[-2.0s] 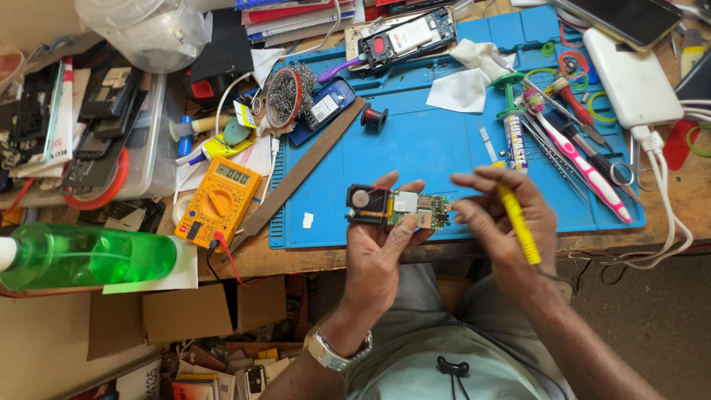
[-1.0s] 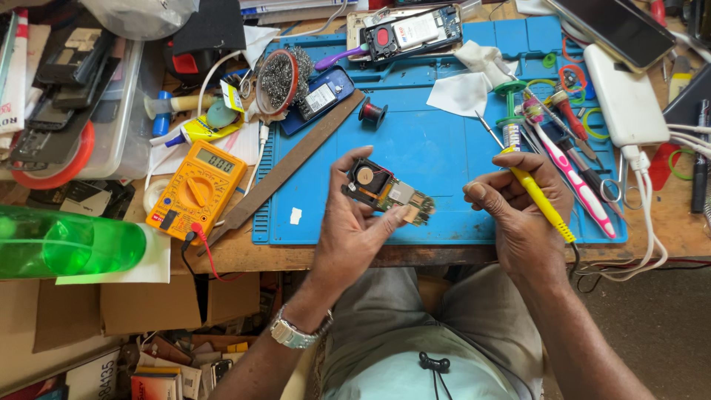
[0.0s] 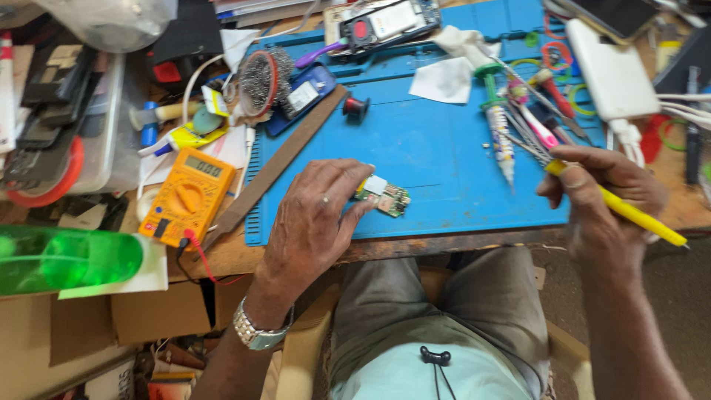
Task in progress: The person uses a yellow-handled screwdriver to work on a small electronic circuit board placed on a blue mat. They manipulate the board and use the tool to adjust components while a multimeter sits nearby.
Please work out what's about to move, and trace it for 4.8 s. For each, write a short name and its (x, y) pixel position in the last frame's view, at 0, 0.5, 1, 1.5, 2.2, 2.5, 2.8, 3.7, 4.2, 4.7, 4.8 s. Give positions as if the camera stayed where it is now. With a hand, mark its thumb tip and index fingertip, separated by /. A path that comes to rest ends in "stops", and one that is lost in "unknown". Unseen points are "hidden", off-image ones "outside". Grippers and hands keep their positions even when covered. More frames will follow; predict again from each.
yellow-handled soldering iron: (600, 194) (525, 268) (525, 320) (568, 200) (554, 235) (555, 235) (545, 232) (389, 234) (454, 254) (521, 219) (516, 217)
steel wool ball: (264, 81) (264, 81) (264, 81) (264, 81) (272, 62) (251, 75) (245, 70) (316, 214) (325, 208) (259, 156) (259, 156)
thin red-edged tape ring: (258, 86) (258, 86) (258, 86) (258, 86) (263, 66) (263, 67) stops
left hand: (372, 203)/(368, 167) (501, 268)/(524, 255) (538, 322)/(537, 313) (201, 173)/(191, 155) (266, 95)/(249, 54) (220, 67)/(225, 47) (229, 59)/(223, 62) (310, 238)/(292, 216) (314, 228)/(307, 199) (361, 208)/(377, 168) (365, 206)/(379, 178)
right hand: (567, 166)/(556, 157) (507, 306)/(524, 240) (492, 329)/(529, 296) (578, 241)/(570, 219) (538, 236)/(546, 226) (534, 226)/(542, 216) (525, 229)/(532, 218) (361, 235)/(363, 224) (431, 247)/(433, 238) (495, 214)/(490, 185) (484, 214)/(481, 183)

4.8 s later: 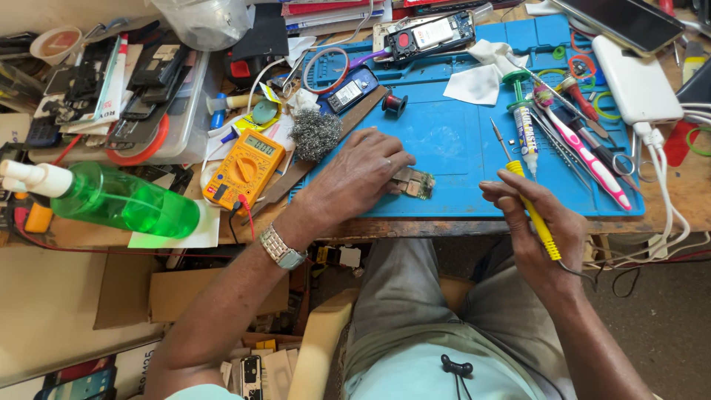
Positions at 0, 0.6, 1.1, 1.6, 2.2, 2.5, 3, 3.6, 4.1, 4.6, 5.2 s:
small green phone circuit board with black speaker: (404, 180) (405, 196) (407, 190) (406, 195) (406, 195) (406, 195) (406, 195) (402, 188) (418, 182) stops
yellow-handled soldering iron: (530, 202) (586, 179) (481, 138) (539, 103) (517, 132) (515, 134) (532, 138) (397, 218) (518, 186) (533, 195) (521, 192)
left hand: (395, 189)/(410, 165) (408, 183)/(410, 166) (432, 149)/(433, 132) (468, 130)/(467, 121) (453, 115)/(456, 117) (461, 131)/(465, 120) (455, 122)/(452, 126) (387, 120)/(381, 122) (411, 147)/(406, 147) (411, 161)/(405, 158) (410, 163)/(405, 160)
right hand: (501, 199)/(501, 171) (540, 174)/(561, 135) (455, 167)/(460, 108) (488, 121)/(515, 70) (474, 136)/(490, 108) (474, 139)/(489, 112) (487, 137)/(505, 114) (374, 226)/(376, 198) (492, 192)/(499, 174) (510, 187)/(515, 174) (491, 179)/(499, 165)

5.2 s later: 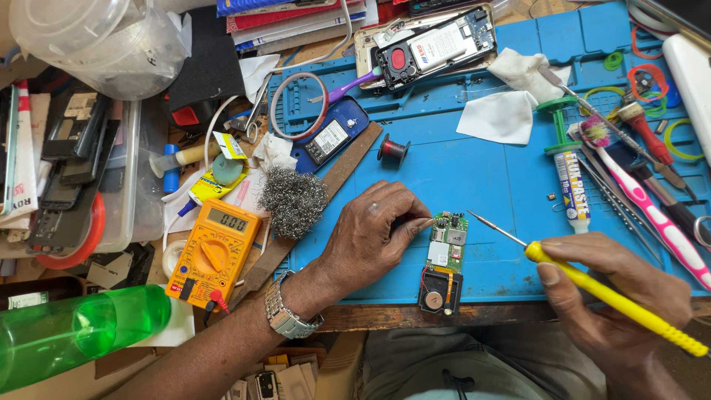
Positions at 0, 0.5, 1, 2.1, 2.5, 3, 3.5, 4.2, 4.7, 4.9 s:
yellow-handled soldering iron: (594, 288) (559, 293) (553, 289) (540, 286) (537, 288) (552, 287) (553, 287) (548, 284) (508, 279) (499, 279)
right hand: (546, 257)/(557, 237) (512, 262)/(520, 248) (505, 262)/(511, 245) (496, 263)/(501, 245) (492, 262)/(497, 246) (506, 257)/(512, 241) (505, 257)/(511, 241) (502, 260)/(505, 239) (478, 271)/(469, 236) (475, 272)/(464, 237)

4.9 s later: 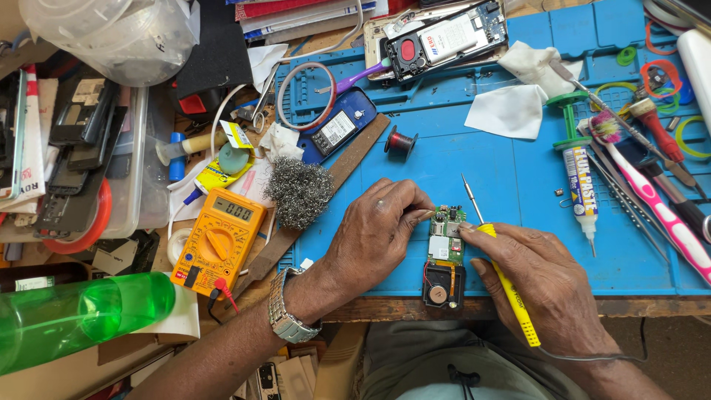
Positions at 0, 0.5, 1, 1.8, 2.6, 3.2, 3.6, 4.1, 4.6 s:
yellow-handled soldering iron: (502, 272) (567, 278) (517, 293) (520, 304) (510, 299) (511, 296) (513, 298) (504, 294) (566, 282)
left hand: (427, 215)/(421, 211) (427, 216)/(421, 214) (430, 221)/(424, 213) (428, 217)/(422, 213) (427, 216)/(419, 214) (427, 215)/(419, 213) (429, 213)/(419, 211) (419, 213)/(412, 207) (397, 226)/(420, 196)
right hand: (478, 265)/(468, 230) (520, 253)/(528, 226) (467, 298)/(475, 253) (459, 309)/(496, 283) (454, 318)/(485, 285) (456, 316)/(486, 283) (454, 321)/(489, 284) (457, 311)/(479, 281) (524, 297)/(533, 255)

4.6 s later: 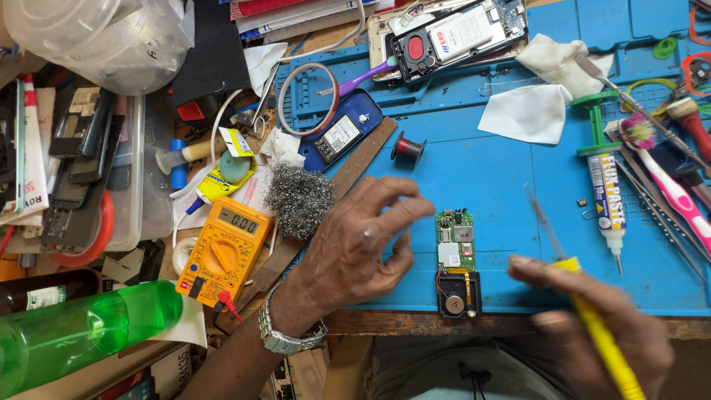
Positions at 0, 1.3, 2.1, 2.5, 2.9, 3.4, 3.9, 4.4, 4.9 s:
yellow-handled soldering iron: (587, 306) (586, 269) (571, 265) (569, 265) (569, 264) (568, 262) (569, 259) (571, 259) (579, 256)
left hand: (402, 238)/(426, 208) (406, 249)/(433, 222) stops
right hand: (539, 319)/(550, 273) (522, 246)/(529, 233) (511, 248)/(515, 231) (509, 247)/(516, 232) (509, 248)/(515, 231) (509, 246)/(515, 230) (512, 245)/(516, 228) (513, 246)/(518, 227) (519, 241)/(522, 224)

